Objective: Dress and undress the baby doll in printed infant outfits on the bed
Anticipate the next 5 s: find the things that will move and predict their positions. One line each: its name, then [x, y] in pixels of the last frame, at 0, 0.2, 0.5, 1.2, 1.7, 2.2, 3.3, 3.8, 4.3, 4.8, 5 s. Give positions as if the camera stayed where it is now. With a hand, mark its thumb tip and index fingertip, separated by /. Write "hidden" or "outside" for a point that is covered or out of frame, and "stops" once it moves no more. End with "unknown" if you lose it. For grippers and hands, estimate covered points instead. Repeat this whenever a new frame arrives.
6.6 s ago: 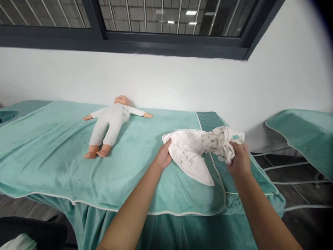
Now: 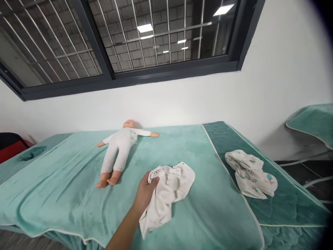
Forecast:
white printed baby shirt: [165, 191] [165, 191] [162, 173] [175, 175] [178, 160] [175, 163] [177, 155] [177, 151] [176, 154] stops
left hand: [158, 176]/[159, 173] [159, 169]/[160, 169] [160, 149]/[159, 147] [152, 141]/[158, 136] [148, 149]/[145, 150] [167, 157]/[168, 152] [170, 142]/[166, 137] [169, 142]/[166, 133] [169, 142]/[165, 137] stops

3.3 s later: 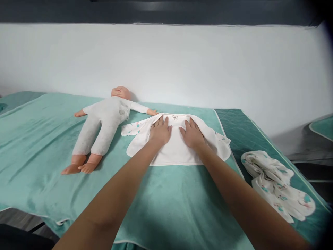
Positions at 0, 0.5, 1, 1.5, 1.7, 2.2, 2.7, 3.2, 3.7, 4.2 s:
baby doll with white cloth body: [109, 112] [109, 112] [109, 112] [109, 112] [109, 112] [109, 112] [109, 112] [109, 112] [112, 117] [125, 121]
left hand: [171, 126]/[167, 117] [171, 125]/[168, 113] [169, 125]/[165, 117] [169, 125]/[165, 116] [169, 126]/[166, 117] [170, 127]/[164, 120] [168, 138]/[164, 130] [152, 137]/[154, 129] [93, 118]/[100, 124] [105, 122]/[114, 122]
right hand: [181, 128]/[186, 120] [189, 129]/[193, 116] [185, 128]/[189, 120] [179, 130]/[180, 124] [179, 129]/[183, 122] [177, 133]/[177, 126] [183, 147]/[185, 136] [179, 154]/[171, 143] [122, 100]/[135, 95] [126, 97]/[137, 96]

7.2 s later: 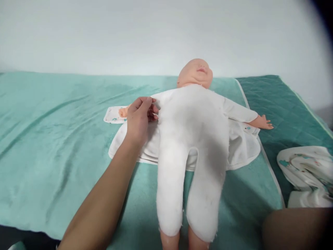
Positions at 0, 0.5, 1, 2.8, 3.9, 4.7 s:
baby doll with white cloth body: [193, 128] [193, 128] [193, 128] [202, 128] [201, 130] [195, 127]
white printed baby shirt: [151, 142] [153, 144] [140, 140] [153, 134] [155, 138] [153, 140]
left hand: [153, 98]/[155, 103] [150, 97]/[153, 103] [160, 111]/[165, 115] [121, 107]/[121, 104] [136, 105]/[140, 103] [155, 112]/[160, 105]

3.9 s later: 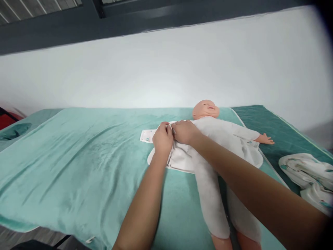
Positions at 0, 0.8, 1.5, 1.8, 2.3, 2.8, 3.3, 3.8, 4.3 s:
baby doll with white cloth body: [214, 144] [210, 142] [196, 140] [197, 140] [197, 140] [197, 140] [197, 140] [197, 140] [198, 146]
white printed baby shirt: [178, 153] [180, 151] [173, 148] [174, 149] [169, 146] [171, 147] [190, 136] [188, 149] [227, 148]
left hand: [168, 127]/[169, 125] [182, 131]/[185, 126] [178, 124]/[175, 116] [176, 125]/[177, 115] [167, 151]/[162, 145] [174, 140]/[169, 142] [208, 146]/[209, 148] [199, 123]/[197, 118] [218, 123]/[214, 122]
right hand: [173, 133]/[173, 132] [228, 126]/[229, 129] [210, 127]/[209, 122] [210, 126]/[210, 123] [213, 127]/[209, 123] [213, 128]/[209, 123] [214, 129]/[209, 123] [214, 128]/[209, 123] [240, 121]/[233, 129]

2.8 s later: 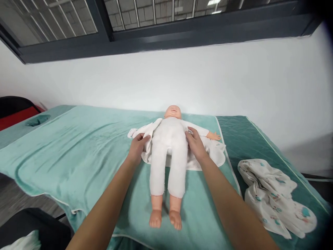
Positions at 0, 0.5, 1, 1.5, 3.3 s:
baby doll with white cloth body: [171, 140] [171, 140] [171, 140] [176, 145] [169, 138]
white printed baby shirt: [149, 142] [158, 133] [161, 146] [197, 150] [199, 145]
left hand: [151, 136]/[149, 138] [170, 142]/[172, 144] [172, 125]/[173, 121] [191, 127]/[189, 126] [191, 131]/[194, 130]
right hand: [186, 131]/[187, 127] [186, 132]/[187, 128] [187, 131]/[187, 127] [208, 127]/[205, 134] [234, 125]/[239, 131]

